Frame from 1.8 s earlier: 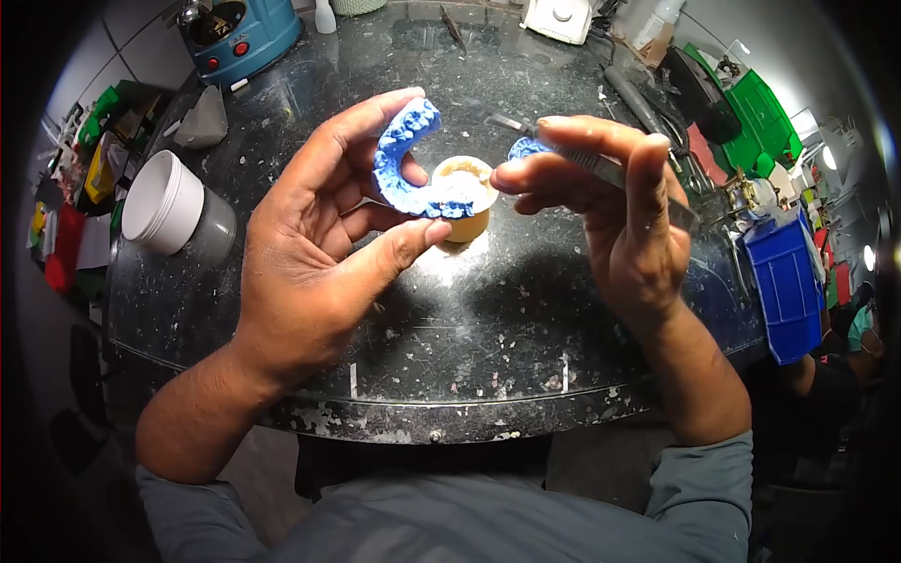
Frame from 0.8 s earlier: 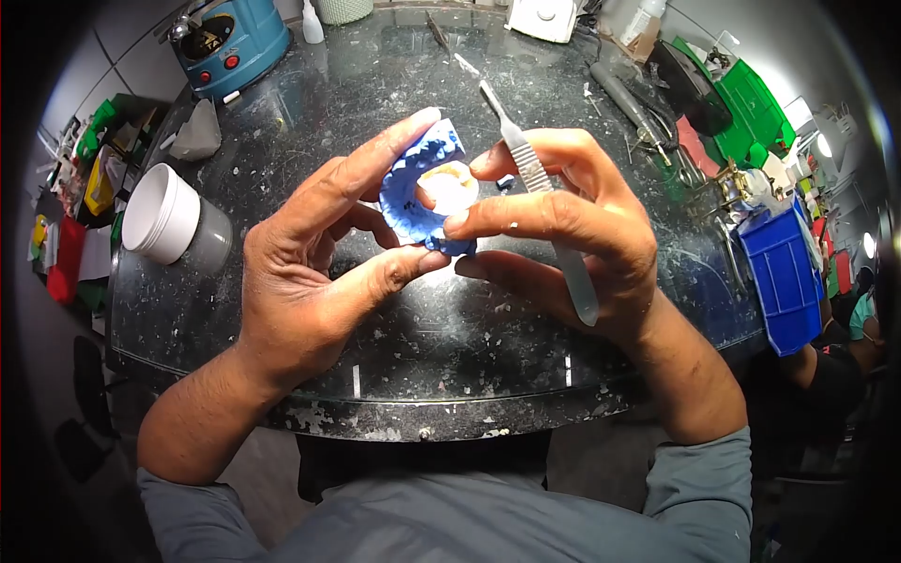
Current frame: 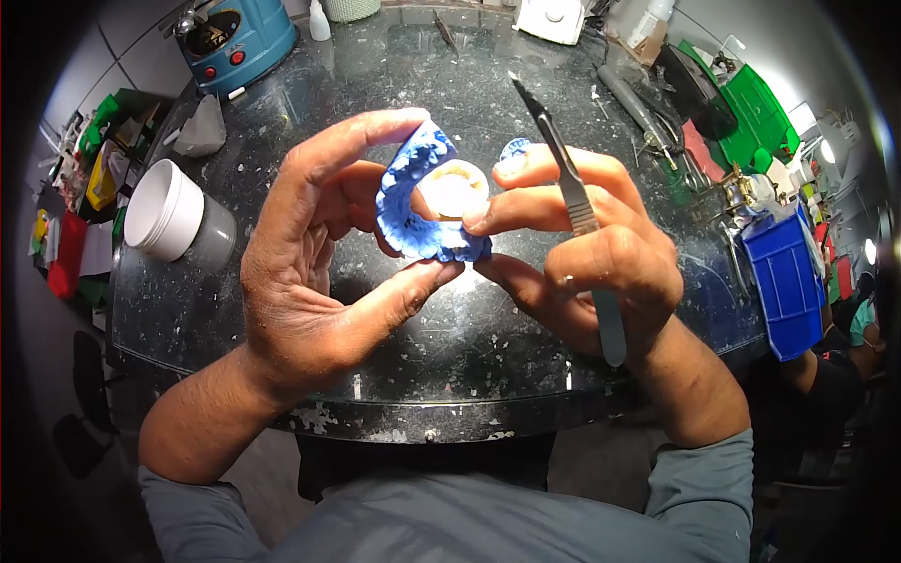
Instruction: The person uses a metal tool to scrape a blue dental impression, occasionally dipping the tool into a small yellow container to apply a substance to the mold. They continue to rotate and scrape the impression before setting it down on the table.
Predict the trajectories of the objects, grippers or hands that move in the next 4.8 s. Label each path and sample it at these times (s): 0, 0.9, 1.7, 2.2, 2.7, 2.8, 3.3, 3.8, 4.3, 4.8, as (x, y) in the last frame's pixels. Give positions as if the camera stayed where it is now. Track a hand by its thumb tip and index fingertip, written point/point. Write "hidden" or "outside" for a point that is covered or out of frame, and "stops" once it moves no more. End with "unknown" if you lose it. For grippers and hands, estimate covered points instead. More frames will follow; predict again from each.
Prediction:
large blue dental arch model: (403, 218) (405, 237) (380, 251) (380, 241) (381, 245) (382, 245) (383, 246) (384, 244) (388, 243) (388, 236)
metal scalpel: (579, 211) (557, 226) (603, 164) (573, 270) (566, 288) (564, 289) (559, 293) (558, 297) (555, 293) (562, 281)
left hand: (431, 269)/(383, 104) (442, 292)/(419, 120) (427, 257)/(375, 135) (434, 258)/(391, 132) (427, 260)/(386, 147) (429, 260)/(384, 148) (432, 261)/(384, 155) (427, 258)/(389, 142) (425, 257)/(381, 94) (432, 257)/(384, 98)
right hand: (485, 264)/(565, 263) (491, 270)/(555, 281) (597, 162)/(559, 105) (498, 254)/(520, 217) (497, 265)/(516, 233) (494, 264)/(516, 236) (488, 267)/(509, 239) (486, 277)/(503, 247) (482, 275)/(499, 240) (507, 257)/(516, 227)

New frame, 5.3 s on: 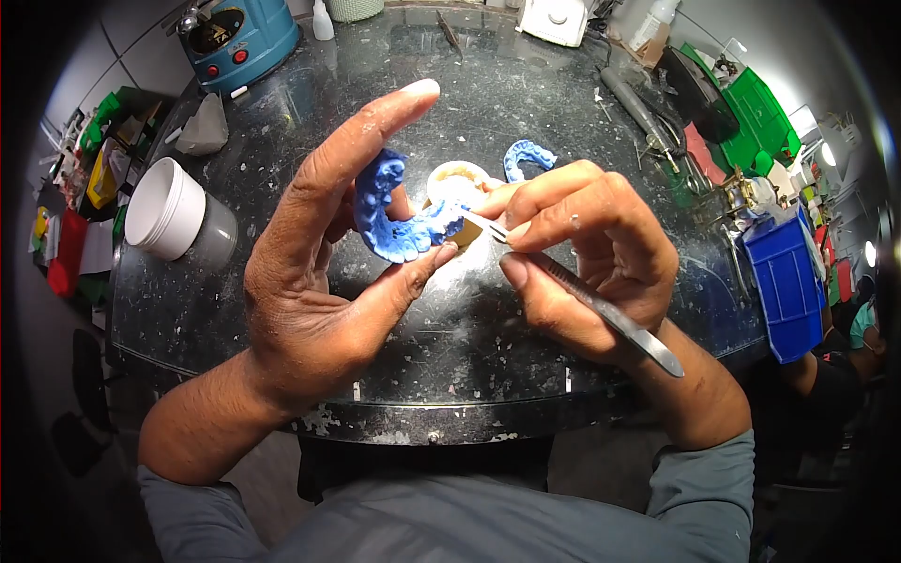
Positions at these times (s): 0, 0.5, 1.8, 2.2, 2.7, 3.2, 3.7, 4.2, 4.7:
left hand: (435, 262)/(400, 98) (432, 264)/(405, 98) (433, 263)/(405, 98) (433, 263)/(403, 99) (436, 266)/(405, 100) (434, 265)/(404, 99) (432, 265)/(409, 98) (414, 259)/(417, 104) (416, 263)/(437, 114)

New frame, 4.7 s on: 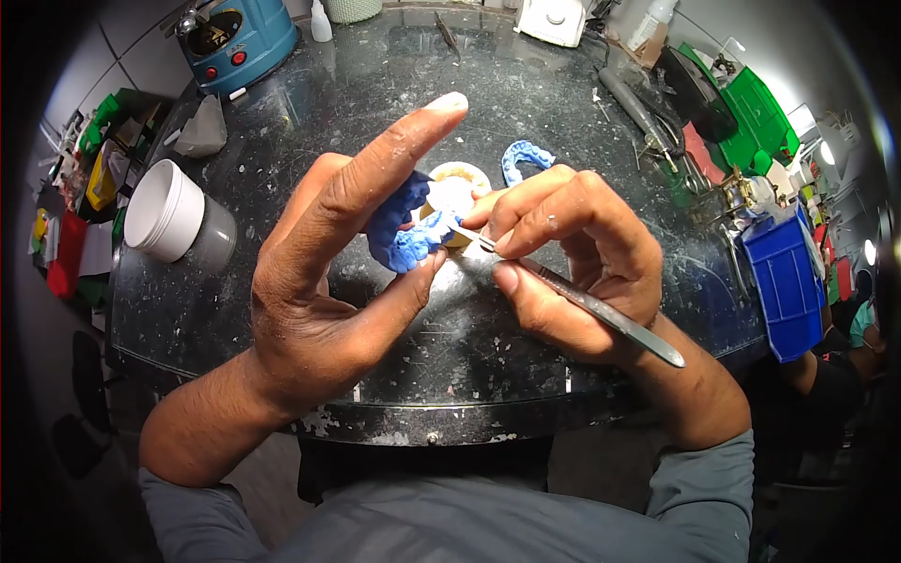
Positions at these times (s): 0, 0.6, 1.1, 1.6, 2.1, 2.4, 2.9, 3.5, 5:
large blue dental arch model: (401, 242) (405, 243) (405, 244) (397, 244) (389, 246) (393, 223) (420, 203) (413, 165) (371, 150)
metal scalpel: (567, 291) (563, 297) (560, 297) (563, 297) (566, 298) (585, 269) (582, 284) (593, 190) (556, 181)
left hand: (414, 264)/(433, 116) (418, 270)/(432, 125) (417, 272)/(432, 124) (429, 258)/(405, 131) (436, 257)/(396, 155) (444, 246)/(394, 112) (425, 226)/(436, 154) (394, 184)/(415, 147) (407, 194)/(416, 149)
right hand: (507, 270)/(513, 248) (501, 274)/(507, 252) (497, 278)/(506, 249) (497, 273)/(504, 247) (495, 274)/(505, 247) (523, 258)/(540, 221) (519, 253)/(535, 225) (535, 171)/(541, 150) (528, 162)/(505, 160)

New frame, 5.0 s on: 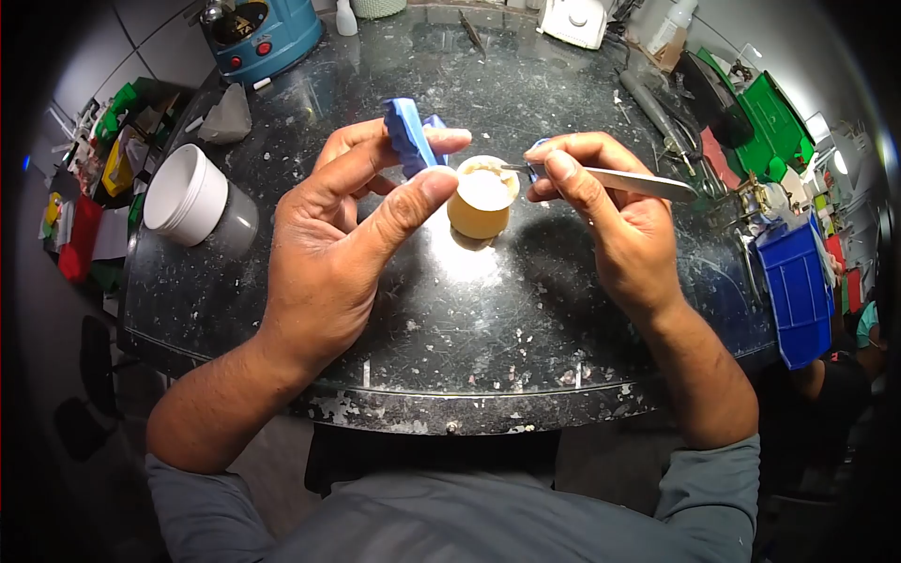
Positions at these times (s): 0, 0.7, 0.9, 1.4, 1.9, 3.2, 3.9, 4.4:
large blue dental arch model: (411, 138) (416, 157) (420, 155) (420, 146) (421, 148) (454, 194) (470, 203) (464, 223)
metal scalpel: (584, 177) (589, 170) (585, 177) (579, 177) (574, 176) (610, 248) (586, 279) (579, 282)
left hand: (446, 181)/(454, 139) (415, 151)/(447, 169) (385, 142)/(446, 155) (436, 173)/(445, 139) (439, 178)/(446, 151) (462, 221)/(468, 204) (462, 255)/(466, 204) (467, 264)/(464, 229)
right hand: (558, 158)/(535, 155) (563, 158)/(531, 163) (556, 164)/(525, 169) (554, 164)/(522, 169) (561, 161)/(521, 172) (555, 251)/(578, 212) (538, 286)/(572, 248) (538, 292)/(561, 251)

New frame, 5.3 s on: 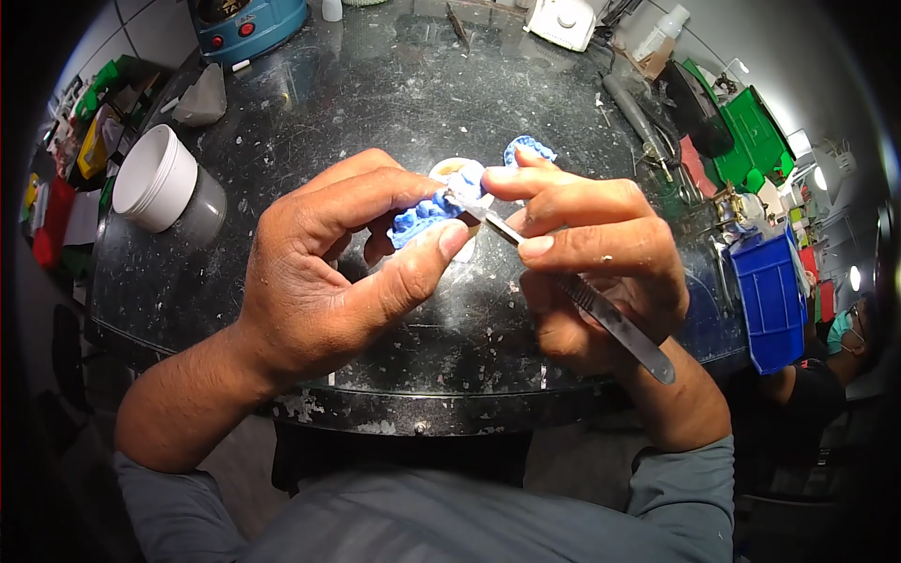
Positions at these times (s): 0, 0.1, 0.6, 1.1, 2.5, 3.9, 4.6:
large blue dental arch model: (434, 210) (433, 209) (437, 213) (438, 205) (438, 192) (442, 190) (447, 190)
metal scalpel: (563, 277) (560, 275) (569, 273) (580, 278) (574, 278) (581, 272) (574, 271)
left hand: (438, 247)/(442, 218) (438, 249)/(442, 219) (437, 252)/(439, 220) (439, 244)/(444, 217) (432, 235)/(436, 199) (430, 231)/(437, 198) (438, 235)/(450, 208)
right hand: (527, 250)/(544, 241) (526, 248)/(541, 240) (524, 248)/(546, 225) (541, 266)/(555, 236) (522, 249)/(546, 227) (529, 258)/(547, 224) (520, 240)/(549, 227)

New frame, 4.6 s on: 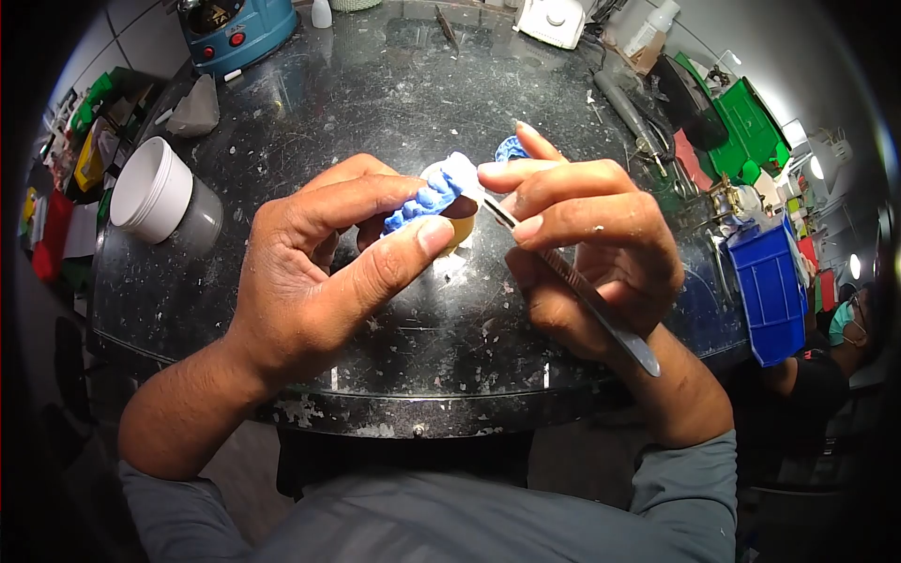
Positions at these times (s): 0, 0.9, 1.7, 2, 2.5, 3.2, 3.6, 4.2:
metal scalpel: (563, 270) (568, 275) (577, 282) (582, 275) (575, 274) (569, 279) (547, 288) (549, 287)
left hand: (425, 240)/(438, 212) (438, 245)/(447, 207) (430, 242)/(441, 205) (440, 244)/(450, 195) (433, 244)/(440, 206) (427, 233)/(432, 207) (439, 242)/(434, 211) (417, 235)/(422, 196)
right hand: (509, 241)/(534, 228) (516, 248)/(535, 230) (539, 249)/(547, 224) (537, 249)/(547, 221) (526, 248)/(540, 222) (524, 251)/(539, 230) (499, 265)/(508, 250) (512, 260)/(512, 249)

